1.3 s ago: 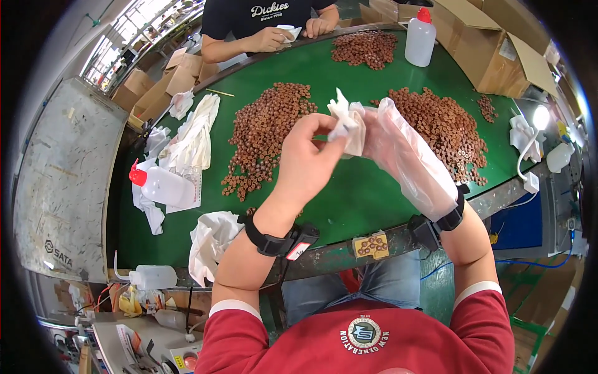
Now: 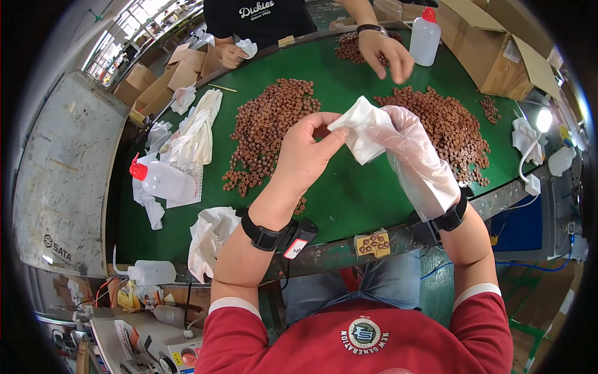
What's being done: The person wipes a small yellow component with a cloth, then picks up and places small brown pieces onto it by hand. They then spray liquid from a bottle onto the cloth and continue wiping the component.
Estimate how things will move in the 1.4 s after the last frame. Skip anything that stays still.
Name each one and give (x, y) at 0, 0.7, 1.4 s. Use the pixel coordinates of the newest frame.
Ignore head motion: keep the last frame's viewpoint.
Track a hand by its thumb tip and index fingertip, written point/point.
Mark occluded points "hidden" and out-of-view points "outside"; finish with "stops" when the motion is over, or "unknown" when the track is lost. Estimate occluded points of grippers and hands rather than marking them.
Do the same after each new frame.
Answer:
white wiping cloth: (363, 128) (352, 122) (364, 137)
left hand: (347, 133)/(340, 120) (344, 122)/(345, 115) (338, 131)/(322, 104)
right hand: (371, 132)/(363, 121) (356, 136)/(344, 123) (373, 138)/(360, 139)

